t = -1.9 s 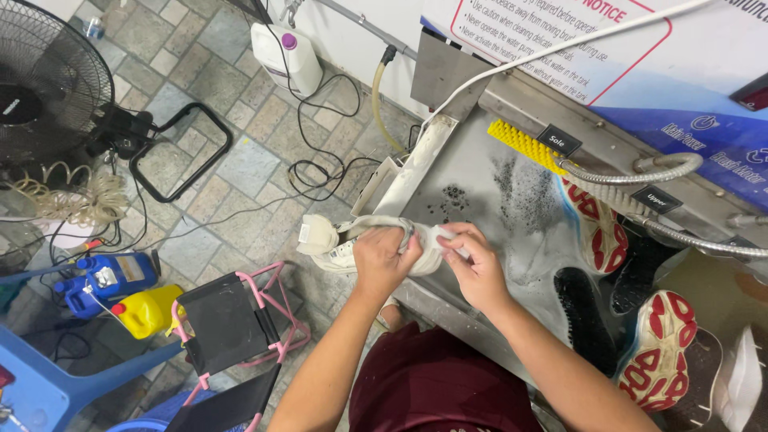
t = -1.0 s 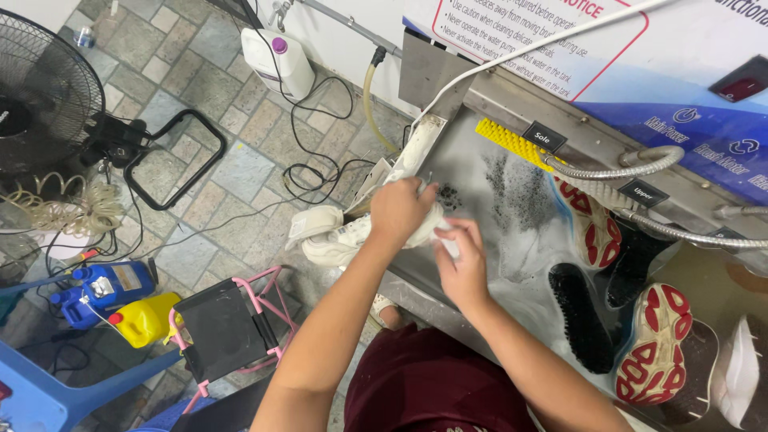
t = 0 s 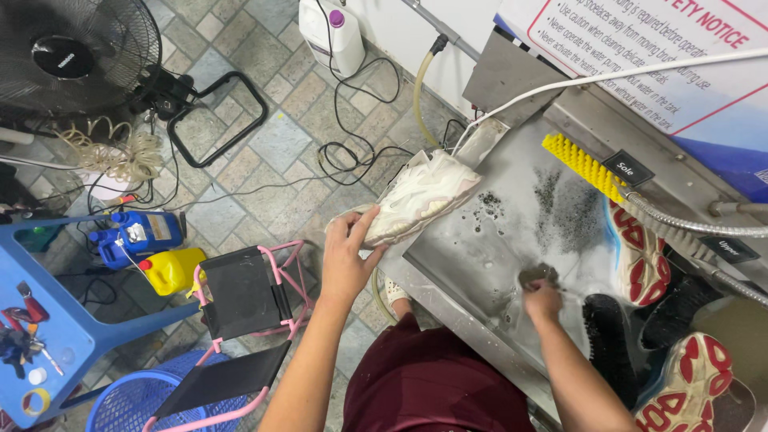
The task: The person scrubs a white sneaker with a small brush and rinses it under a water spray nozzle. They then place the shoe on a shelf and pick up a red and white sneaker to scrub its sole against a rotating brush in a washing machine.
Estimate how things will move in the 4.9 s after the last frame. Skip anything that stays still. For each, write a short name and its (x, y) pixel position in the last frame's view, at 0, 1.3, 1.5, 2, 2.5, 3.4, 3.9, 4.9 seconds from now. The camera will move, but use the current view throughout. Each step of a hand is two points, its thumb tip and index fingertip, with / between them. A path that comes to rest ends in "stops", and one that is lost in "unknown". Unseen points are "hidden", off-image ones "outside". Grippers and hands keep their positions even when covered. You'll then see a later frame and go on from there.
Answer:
white sneaker: (418, 199) (431, 230) (413, 218) (408, 219) (408, 220) (409, 214) (431, 223) (458, 236)
small white sponge block: hidden (457, 240) (430, 265) (417, 283) (437, 241) (423, 266) (458, 283) (495, 298)
left hand: (383, 251)/(375, 209) (413, 278)/(396, 267) (406, 274)/(389, 274) (404, 281)/(389, 279) (406, 282)/(392, 282) (406, 278)/(389, 274) (443, 284)/(427, 275) (476, 300)/(456, 298)
right hand: (524, 280)/(531, 276) (446, 247)/(449, 237) (421, 280)/(422, 267) (413, 295)/(408, 287) (427, 244)/(429, 238) (415, 272)/(411, 264) (445, 291)/(447, 285) (485, 310)/(486, 300)

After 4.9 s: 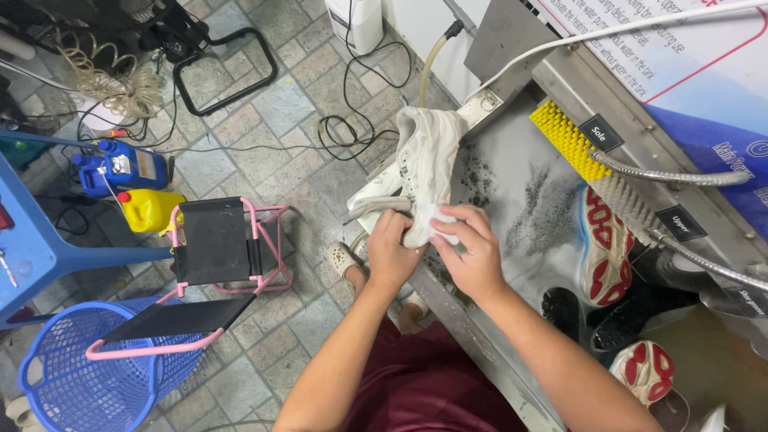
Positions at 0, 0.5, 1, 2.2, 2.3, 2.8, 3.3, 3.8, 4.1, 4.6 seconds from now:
white sneaker: (426, 170) (375, 177) (376, 162) (371, 153) (366, 154) (371, 160) (368, 161) (370, 165) (374, 171) (371, 161)
small white sponge block: (444, 224) (420, 213) (411, 198) (397, 224) (394, 227) (400, 210) (409, 196) (395, 199) (393, 148) (386, 183)
left hand: (429, 236)/(411, 228) (408, 233)/(386, 228) (407, 239)/(384, 227) (381, 166)/(383, 165) (375, 162)/(378, 159) (382, 179)/(386, 173) (382, 182)/(383, 175) (381, 186)/(385, 178) (382, 186)/(385, 168) (380, 181)/(389, 171)
right hand: (433, 236)/(435, 223) (412, 227)/(424, 202) (397, 206)/(422, 174) (392, 214)/(395, 205) (388, 218)/(392, 211) (394, 204)/(399, 200) (402, 198)/(411, 190) (387, 195)/(395, 192) (389, 150)/(397, 145) (386, 180)/(394, 178)

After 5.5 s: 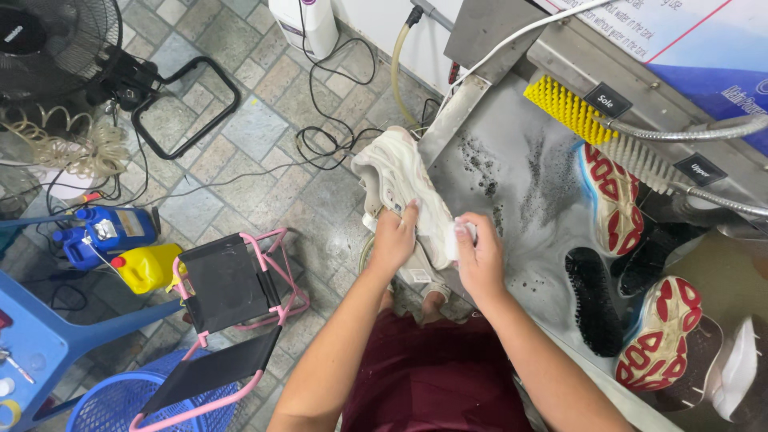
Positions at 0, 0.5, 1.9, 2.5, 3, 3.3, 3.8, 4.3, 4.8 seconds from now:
white sneaker: (406, 192) (415, 198) (422, 204) (428, 216) (426, 196) (408, 212) (403, 217) (406, 222) (428, 213)
small white sponge block: (464, 233) (484, 205) (482, 184) (475, 214) (488, 180) (471, 171) (437, 213) (466, 190) (468, 193)
left hand: (415, 203)/(419, 200) (447, 231)/(437, 213) (424, 187)/(431, 184) (433, 207)/(438, 205) (445, 217)/(458, 202) (447, 234)/(449, 201) (454, 239)/(459, 213) (445, 239)/(445, 219) (408, 228)/(395, 207)
right hand: (457, 230)/(457, 225) (484, 208)/(485, 187) (479, 185)/(491, 185) (467, 229)/(485, 218) (479, 194)/(489, 173) (459, 192)/(455, 170) (431, 232)/(425, 213) (451, 208)/(457, 186) (454, 204)/(466, 185)

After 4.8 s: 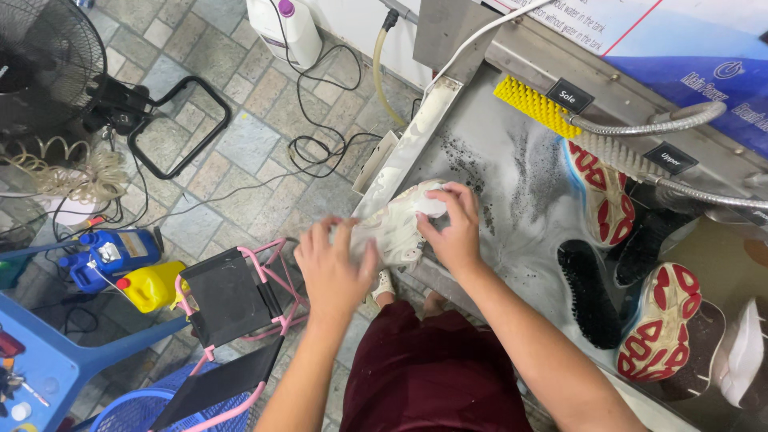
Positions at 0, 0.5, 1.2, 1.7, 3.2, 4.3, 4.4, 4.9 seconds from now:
white sneaker: (394, 228) (383, 234) (372, 216) (368, 204) (350, 210) stops
small white sponge block: (433, 204) (426, 196) (414, 184) (363, 253) (347, 225) stops
left hand: (374, 246)/(359, 226) (357, 252)/(360, 235) (349, 241)/(337, 225) (347, 237)/(339, 221) (367, 279)/(327, 237) (344, 267)/(329, 246) (341, 261)/(329, 245) (346, 266)/(333, 254)
right hand: (422, 216)/(430, 197) (506, 248)/(511, 247) (408, 195)/(415, 174) (372, 271)/(353, 265) (345, 252)/(340, 233) stops

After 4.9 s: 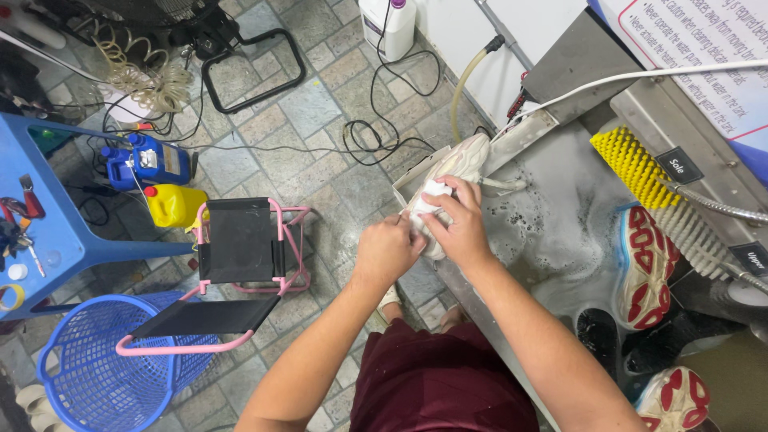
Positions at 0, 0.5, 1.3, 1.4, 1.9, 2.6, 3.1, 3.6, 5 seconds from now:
white sneaker: (449, 188) (447, 187) (450, 185) (447, 190) (443, 193) (491, 223) (517, 232) (557, 224) (553, 208)
small white sponge block: (433, 196) (432, 195) (422, 223) (424, 220) (435, 200) (538, 225) (563, 214) (668, 253) hidden
left hand: (417, 234)/(407, 221) (414, 238)/(403, 235) (426, 251)/(412, 202) (430, 252)/(411, 204) (432, 238)/(404, 213) (497, 234)/(478, 173) (529, 209)/(490, 166) (570, 216)/(553, 212) (599, 166)/(595, 174)
right hand: (423, 217)/(426, 200) (424, 215)/(425, 198) (422, 244)/(417, 229) (424, 233)/(420, 217) (428, 216)/(434, 193) (511, 228)/(521, 215) (538, 215)/(540, 208) (649, 234)/(652, 236) (576, 210)/(583, 210)

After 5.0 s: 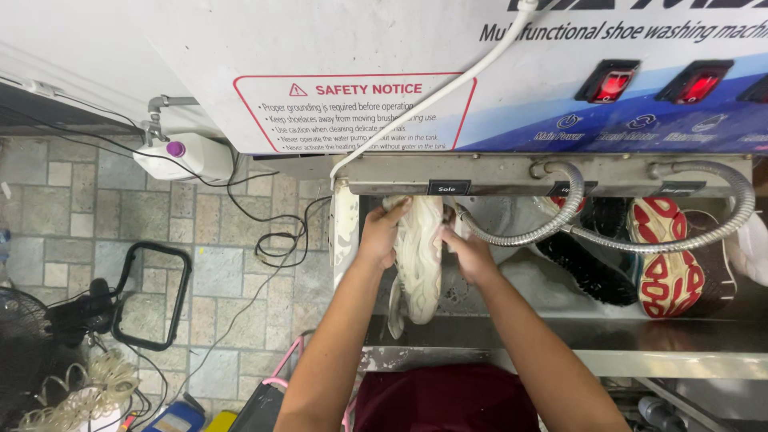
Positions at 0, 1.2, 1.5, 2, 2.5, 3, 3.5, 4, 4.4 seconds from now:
white sneaker: (418, 256) (435, 255) (435, 253) (430, 246) (429, 237) (437, 230) (423, 281) (413, 304) (369, 305)
small white sponge block: hidden hidden hidden hidden hidden (479, 242) (650, 109) (627, 92) (456, 319)
left hand: (408, 203)/(415, 201) (427, 201)/(432, 195) (430, 208)/(434, 203) (424, 233)/(428, 224) (429, 263)/(431, 256) (430, 223)/(433, 225) (432, 316)/(427, 300) (437, 379)/(430, 346) (419, 378)/(400, 359)
right hand: (433, 237)/(439, 226) (446, 211)/(448, 197) (449, 224)/(457, 203) (446, 241)/(449, 213) (453, 264)/(456, 231) (448, 244)/(461, 230) (581, 119)/(640, 101) (574, 113)/(632, 83) (460, 339)/(440, 311)

